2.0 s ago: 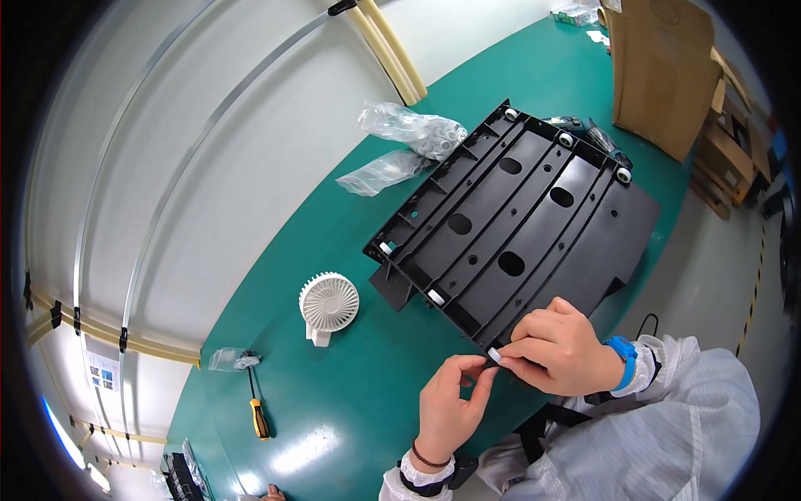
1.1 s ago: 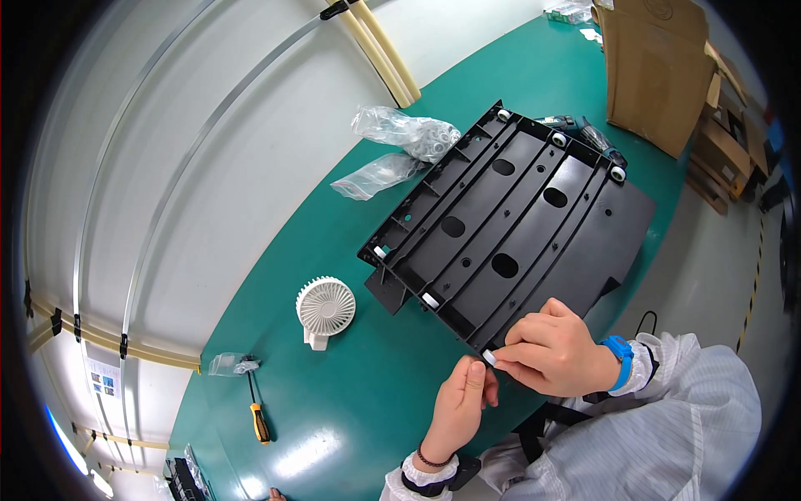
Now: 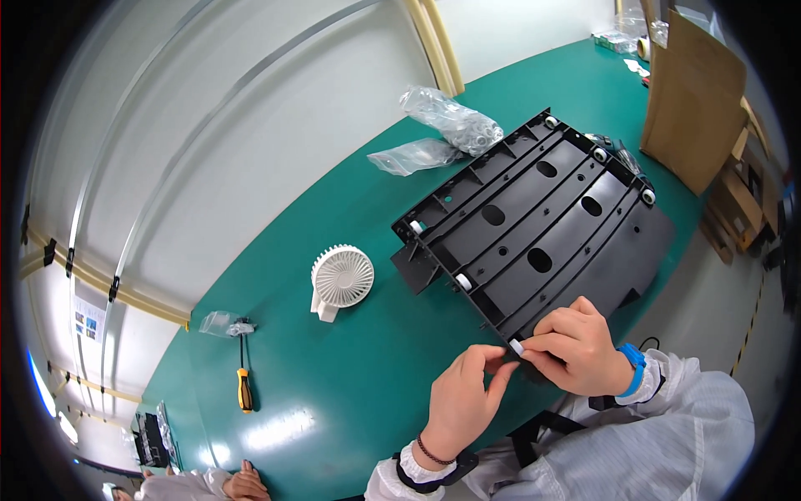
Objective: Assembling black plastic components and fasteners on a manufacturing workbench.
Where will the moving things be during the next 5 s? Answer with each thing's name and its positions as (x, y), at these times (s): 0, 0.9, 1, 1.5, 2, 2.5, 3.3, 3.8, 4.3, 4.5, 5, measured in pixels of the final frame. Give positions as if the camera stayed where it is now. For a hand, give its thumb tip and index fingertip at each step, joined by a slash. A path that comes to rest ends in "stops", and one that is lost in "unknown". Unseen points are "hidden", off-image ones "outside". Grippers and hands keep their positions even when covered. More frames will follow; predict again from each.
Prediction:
left hand: (512, 368)/(497, 357) (531, 358)/(516, 355) (528, 356)/(513, 354) (527, 360)/(513, 352) (527, 363)/(516, 355) (516, 365)/(506, 359) (509, 372)/(507, 366) (443, 360)/(448, 347) (456, 329)/(456, 315) (456, 337)/(456, 323) (451, 363)/(451, 350)
right hand: (528, 355)/(532, 349) (544, 344)/(548, 339) (546, 343)/(550, 337) (547, 344)/(550, 337) (541, 350)/(540, 343) (531, 355)/(531, 349) (687, 188)/(684, 186) (656, 209)/(656, 207) (654, 221)/(655, 219) stops

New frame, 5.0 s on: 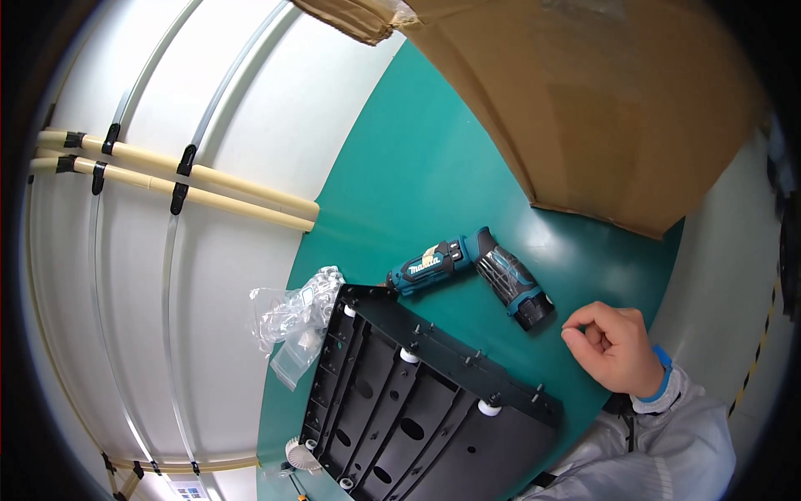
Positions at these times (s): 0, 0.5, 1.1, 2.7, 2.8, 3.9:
left hand: (400, 491)/(401, 479) (393, 480)/(396, 470) (380, 468)/(385, 470) (372, 483)/(375, 481) stops
right hand: (568, 337)/(573, 333) (597, 302)/(598, 307) outside (426, 493)/(409, 500) (426, 493)/(410, 500) outside

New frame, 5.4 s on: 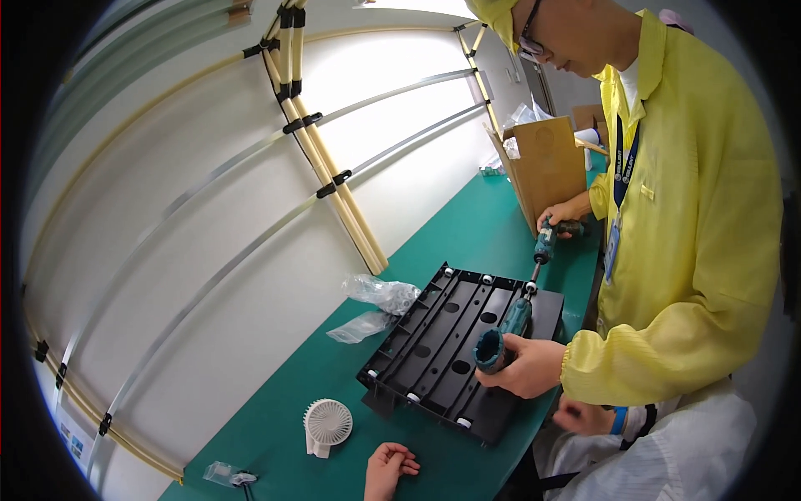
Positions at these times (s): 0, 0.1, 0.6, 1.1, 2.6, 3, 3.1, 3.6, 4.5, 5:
right hand: (513, 358)/(511, 364) (531, 454)/(545, 447) (484, 491)/(495, 486) (482, 495)/(495, 486) unknown

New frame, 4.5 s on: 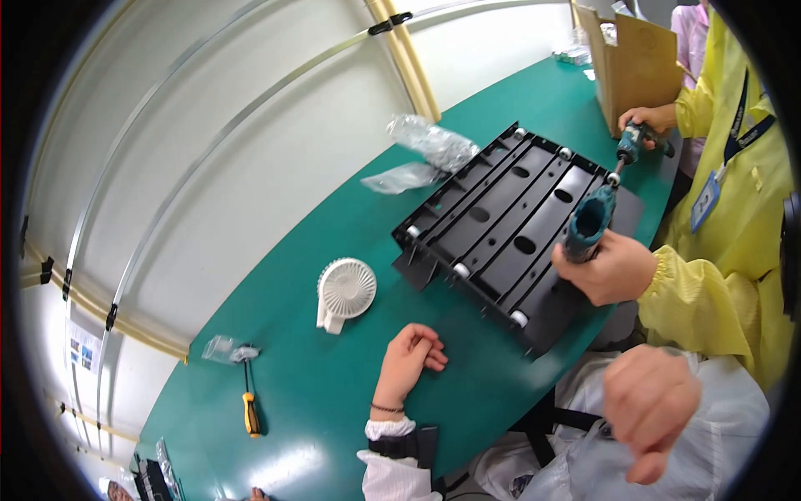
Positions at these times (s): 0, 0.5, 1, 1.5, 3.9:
right hand: (611, 481)/(628, 448) (686, 458)/(680, 448) (522, 463)/(552, 449) (580, 390)/(588, 383) (523, 419)/(539, 411)

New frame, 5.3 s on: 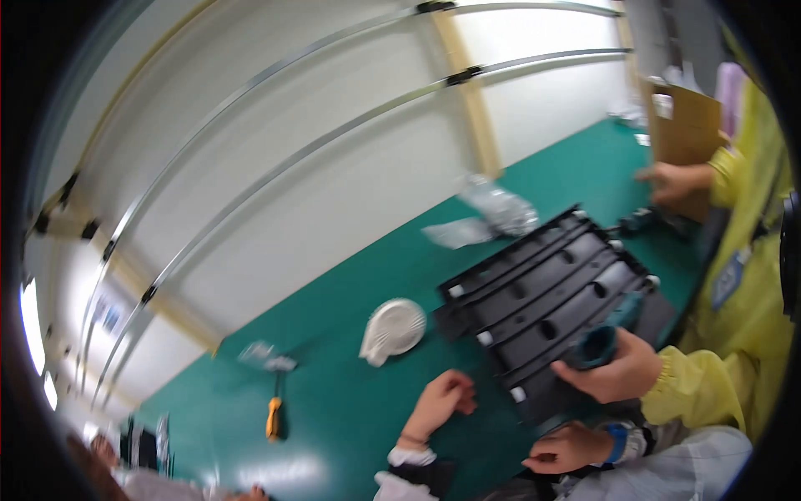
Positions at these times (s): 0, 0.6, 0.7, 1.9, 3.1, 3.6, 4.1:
right hand: (529, 463)/(545, 458) (523, 467)/(537, 461) (524, 468)/(537, 461) (522, 463)/(538, 458) (517, 461)/(532, 458) (556, 453)/(572, 449) (565, 459)/(580, 454)

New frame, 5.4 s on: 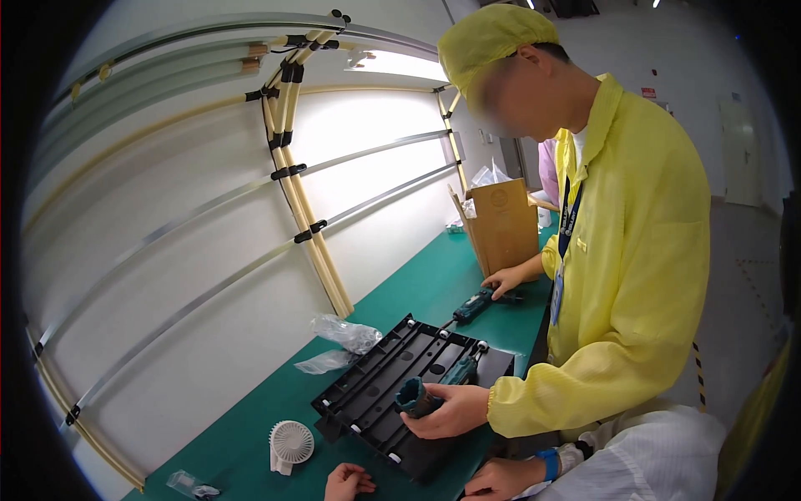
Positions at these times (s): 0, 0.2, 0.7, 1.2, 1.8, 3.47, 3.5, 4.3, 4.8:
right hand: outside/(485, 497) (467, 496)/(477, 490) (432, 407)/(425, 416) (421, 393)/(407, 414) (424, 392)/(410, 412) (437, 348)/(437, 370) (436, 345)/(437, 366) (463, 463)/(460, 463) outside

